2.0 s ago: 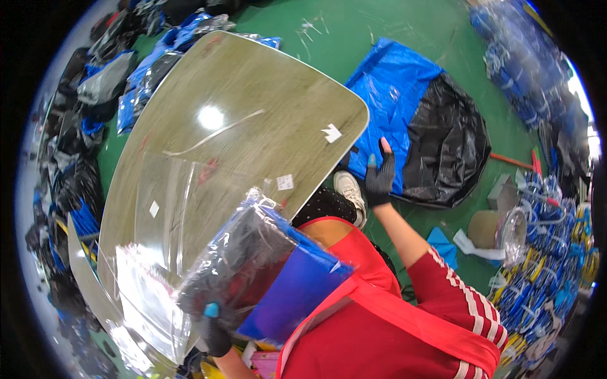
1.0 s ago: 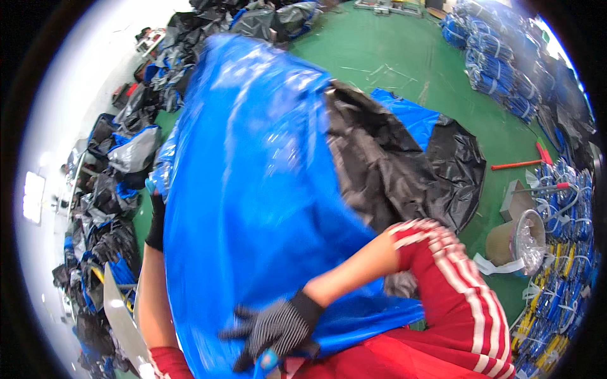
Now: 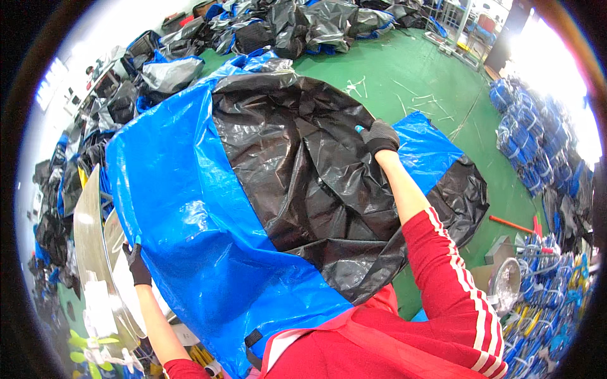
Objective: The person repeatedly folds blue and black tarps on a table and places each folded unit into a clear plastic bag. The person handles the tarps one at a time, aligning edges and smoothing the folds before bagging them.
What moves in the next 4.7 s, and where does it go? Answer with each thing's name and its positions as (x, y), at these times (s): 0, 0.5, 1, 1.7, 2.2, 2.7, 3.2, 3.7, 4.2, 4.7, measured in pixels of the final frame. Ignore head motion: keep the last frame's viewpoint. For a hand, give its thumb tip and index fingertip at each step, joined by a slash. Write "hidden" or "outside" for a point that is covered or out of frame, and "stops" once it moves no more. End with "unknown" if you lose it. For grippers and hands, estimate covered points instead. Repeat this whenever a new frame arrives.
blue and black tarp: (256, 204) (252, 200) (256, 201) (269, 201) (260, 195) (261, 182) (273, 181) (272, 196) (262, 227) (261, 206)
left hand: (134, 241)/(129, 237) (148, 243)/(147, 248) (217, 219)/(208, 204) (219, 219)/(208, 207) (306, 182)/(289, 154) (305, 166)/(300, 150) (328, 165)/(323, 144) (324, 172)/(315, 151) (203, 360)/(209, 359) (224, 246)/(207, 227)
right hand: (360, 129)/(379, 125) (367, 113)/(376, 113) (348, 131)/(365, 135) (411, 137)/(410, 135) (316, 106)/(321, 90) (342, 95)/(365, 89) (377, 85)/(389, 77) (340, 123)/(329, 100) (318, 156)/(320, 127) (331, 148)/(329, 123)

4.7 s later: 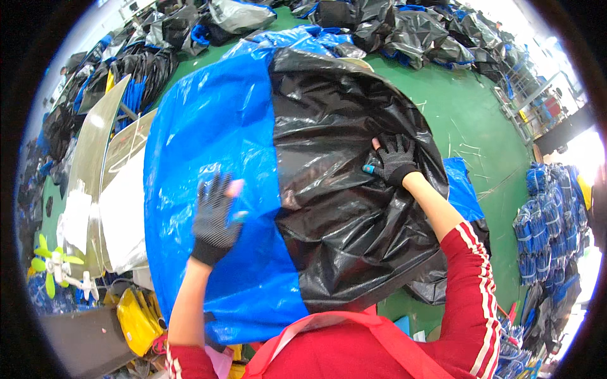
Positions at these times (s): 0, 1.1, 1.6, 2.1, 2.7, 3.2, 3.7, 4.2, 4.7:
blue and black tarp: (285, 194) (290, 187) (279, 205) (303, 200) (315, 189) (325, 199) (303, 183) (276, 202) (250, 197)
left hand: (228, 219)/(218, 193) (232, 188)/(224, 165) (180, 241)/(174, 227) (285, 219)/(290, 188) (353, 198)/(357, 169) (363, 186)/(368, 162) (365, 193)/(376, 176) (175, 259)/(180, 241) (135, 243)/(128, 241)
right hand: (375, 162)/(384, 136) (379, 233)/(365, 210) (387, 222)/(373, 217) (378, 205)/(379, 191) (395, 143)/(399, 128) (392, 232)/(393, 220) (349, 157)/(353, 149) (355, 149)/(356, 137) (363, 141)/(368, 136)

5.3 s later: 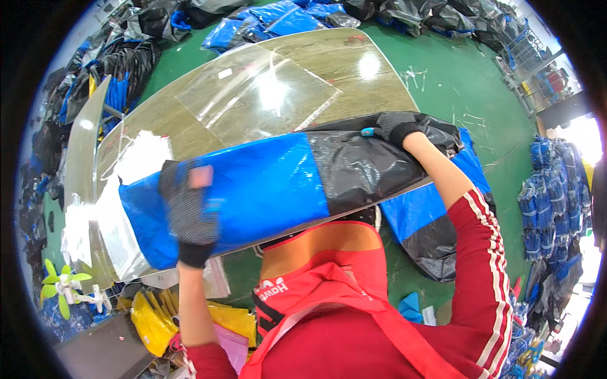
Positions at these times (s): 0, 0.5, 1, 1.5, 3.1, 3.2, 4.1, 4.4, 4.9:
blue and black tarp: (289, 185) (301, 172) (277, 175) (230, 198) (251, 194) (296, 180) (327, 214) (377, 186) (391, 190)
clear plastic bag: (259, 98) (259, 98) (259, 98) (259, 98) (259, 98) (259, 98) (259, 98) (259, 98) (265, 146)
left hand: (219, 206)/(195, 179) (355, 184)/(342, 137) (356, 169)/(349, 132) (277, 231)/(277, 205) (169, 188)/(179, 175) (279, 147)/(277, 139) (322, 150)/(334, 150) (332, 200)/(323, 191) (290, 192)/(279, 172)
right hand: (365, 129)/(383, 126) (374, 148)/(370, 128) (359, 176)/(377, 131) (271, 211)/(266, 167) (254, 225)/(246, 210) (263, 215)/(246, 212) (379, 224)/(386, 204) (411, 213)/(400, 208) (427, 212)/(417, 204)

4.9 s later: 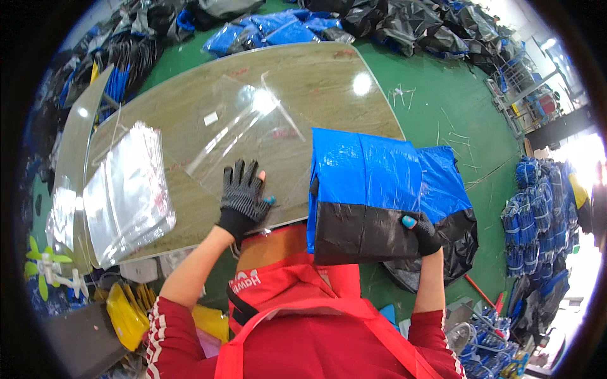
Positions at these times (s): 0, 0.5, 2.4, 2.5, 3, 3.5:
blue and black tarp: (365, 196) (362, 199) (272, 257) (281, 256) (286, 257) (290, 259)
clear plastic bag: (249, 147) (241, 146) (277, 157) (279, 158) (272, 151) (284, 182)
left hand: (268, 193)/(259, 173) (278, 174)/(273, 171) (232, 228)/(232, 215) (242, 250)/(238, 233) (222, 206)/(226, 207) (255, 263)/(248, 243)
right hand: (400, 217)/(392, 211) (404, 205)/(397, 206) (315, 252)/(320, 238) (325, 250)/(327, 244) (350, 206)/(342, 211) (328, 265)/(326, 242)

